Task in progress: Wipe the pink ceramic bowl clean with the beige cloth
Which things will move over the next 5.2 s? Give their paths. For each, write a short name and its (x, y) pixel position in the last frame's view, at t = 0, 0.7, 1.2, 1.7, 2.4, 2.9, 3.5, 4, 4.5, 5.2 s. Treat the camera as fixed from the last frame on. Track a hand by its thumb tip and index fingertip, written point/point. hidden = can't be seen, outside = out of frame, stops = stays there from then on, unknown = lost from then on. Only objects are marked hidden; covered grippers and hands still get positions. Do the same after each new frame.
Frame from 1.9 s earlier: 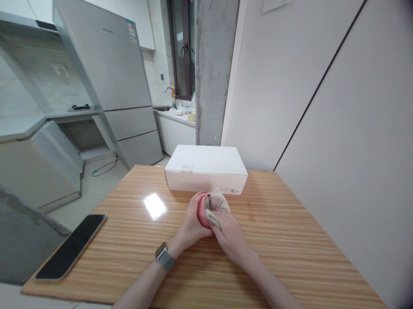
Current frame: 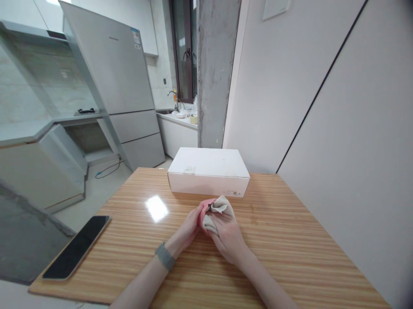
pink ceramic bowl: (205, 213) (205, 215) (205, 215) (209, 215) (206, 219) (206, 219) (207, 223) stops
left hand: (205, 203)/(216, 201) (204, 206)/(213, 202) (203, 203)/(214, 207) (205, 208)/(213, 212) (205, 206)/(214, 208) (202, 202)/(217, 207) (208, 207)/(214, 213) (202, 203)/(213, 209) stops
right hand: (206, 228)/(200, 218) (211, 224)/(204, 227) (207, 227)/(202, 225) (213, 218)/(208, 224) (210, 223)/(205, 227) (211, 223)/(206, 228) (211, 224)/(208, 232) (209, 228)/(206, 235) (209, 227)/(207, 234) (212, 222)/(213, 235)

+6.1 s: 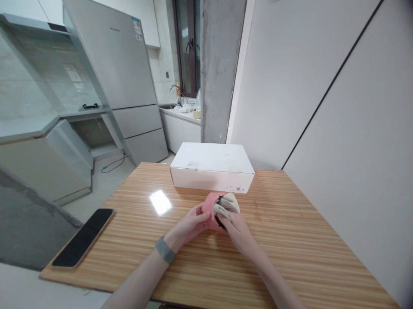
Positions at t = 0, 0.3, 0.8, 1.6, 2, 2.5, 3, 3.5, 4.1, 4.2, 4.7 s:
pink ceramic bowl: (212, 211) (210, 210) (208, 207) (207, 202) (205, 204) (207, 203) (206, 208) (207, 204) (204, 208) (203, 209) (206, 206)
left hand: (212, 214)/(220, 205) (208, 205)/(216, 205) (203, 200)/(215, 199) (205, 203)/(212, 202) (201, 198)/(213, 199) (210, 213)/(217, 201) (200, 197)/(213, 197) (204, 202)/(215, 197) (200, 200)/(213, 198) (199, 198)/(212, 199) (203, 202)/(215, 202)
right hand: (218, 211)/(219, 225) (215, 214)/(214, 223) (212, 216)/(208, 223) (209, 210)/(207, 216) (207, 216)/(202, 220) (211, 209)/(209, 218) (205, 214)/(205, 223) (208, 213)/(203, 215) (207, 216)/(205, 221) (206, 217)/(204, 225) (208, 213)/(207, 222)

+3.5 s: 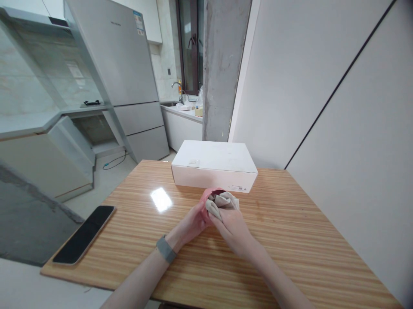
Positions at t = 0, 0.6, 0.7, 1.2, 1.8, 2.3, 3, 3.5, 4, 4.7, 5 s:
left hand: (205, 202)/(217, 196) (202, 200)/(215, 197) (200, 198)/(214, 199) (205, 201)/(216, 202) (202, 196)/(216, 197) (210, 211)/(220, 201) (203, 198)/(217, 197) (207, 202)/(219, 200) (204, 198)/(216, 195) (210, 210)/(218, 205) (204, 204)/(212, 203)
right hand: (210, 213)/(204, 215) (209, 216)/(207, 221) (208, 217)/(206, 225) (210, 214)/(209, 222) (210, 215)/(206, 221) (214, 210)/(209, 216) (209, 216)/(207, 223) (214, 210)/(211, 215) (210, 215)/(205, 217) (214, 211)/(211, 216) (211, 217)/(205, 215)

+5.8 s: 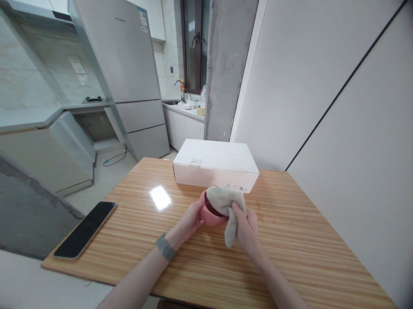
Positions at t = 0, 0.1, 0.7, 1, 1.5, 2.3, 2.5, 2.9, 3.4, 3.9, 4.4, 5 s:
pink ceramic bowl: (212, 211) (214, 207) (214, 204) (212, 202) (212, 202) (212, 202) (216, 205) (220, 209) (209, 195) (219, 205) (218, 204) (209, 196)
beige cloth: (227, 206) (239, 202) (238, 202) (235, 200) (236, 201) (236, 201) (236, 200) (239, 198) (232, 199) (242, 198) (240, 197) (234, 200)
left hand: (206, 197)/(216, 197) (205, 195)/(216, 193) (199, 192)/(213, 192) (199, 192)/(210, 188) (199, 192)/(212, 190) (200, 197)/(211, 191) (200, 192)/(216, 194) (207, 203)/(214, 203) (198, 193)/(206, 187) (211, 213)/(214, 200) (207, 205)/(209, 193) (199, 197)/(200, 188)
right hand: (233, 202)/(229, 215) (247, 194)/(240, 202) (242, 194)/(231, 194) (237, 195)/(228, 194) (238, 195)/(230, 194) (238, 195)/(228, 199) (239, 195)/(230, 196) (241, 194)/(232, 202) (236, 197)/(229, 194) (245, 194)/(237, 202) (243, 195)/(236, 206) (238, 198)/(231, 197)

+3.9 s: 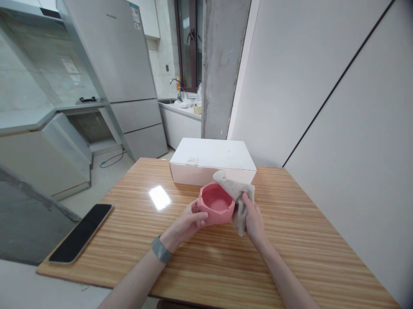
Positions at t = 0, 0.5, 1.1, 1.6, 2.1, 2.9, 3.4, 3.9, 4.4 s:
pink ceramic bowl: (216, 203) (215, 202) (206, 195) (211, 201) (210, 202) (204, 195) (212, 202) (218, 208) (208, 197)
beige cloth: (239, 196) (237, 195) (231, 198) (232, 197) (231, 199) (228, 210) (235, 209) (241, 206) (231, 210)
left hand: (208, 212)/(211, 198) (205, 203)/(206, 192) (196, 196)/(197, 187) (206, 207)/(204, 187) (204, 206)/(203, 188) (204, 203)/(197, 184) (209, 212)/(204, 188) (207, 209)/(204, 195) (203, 205)/(195, 187)
right hand: (242, 192)/(234, 200) (240, 193)/(234, 203) (235, 196)/(228, 195) (235, 197)/(227, 202) (232, 198)/(225, 191) (225, 198)/(226, 196) (233, 194)/(233, 191) (239, 190)/(239, 189) (229, 197)/(230, 196)

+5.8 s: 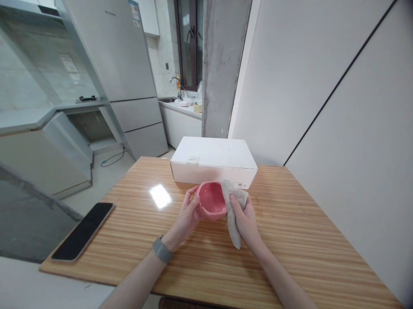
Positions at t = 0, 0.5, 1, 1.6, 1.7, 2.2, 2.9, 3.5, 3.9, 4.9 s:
pink ceramic bowl: (212, 201) (211, 201) (218, 208) (213, 201) (209, 198) (211, 201) (219, 207) (216, 209) (217, 210) (211, 203)
beige cloth: (233, 207) (232, 210) (240, 206) (235, 208) (231, 209) (233, 210) (241, 206) (240, 204) (241, 205) (233, 203)
left hand: (200, 195)/(200, 187) (198, 193)/(201, 189) (207, 202)/(209, 190) (206, 203)/(201, 185) (205, 202)/(198, 186) (201, 197)/(198, 192) (210, 217)/(209, 193) (200, 202)/(211, 196) (206, 214)/(213, 197) (203, 201)/(208, 190)

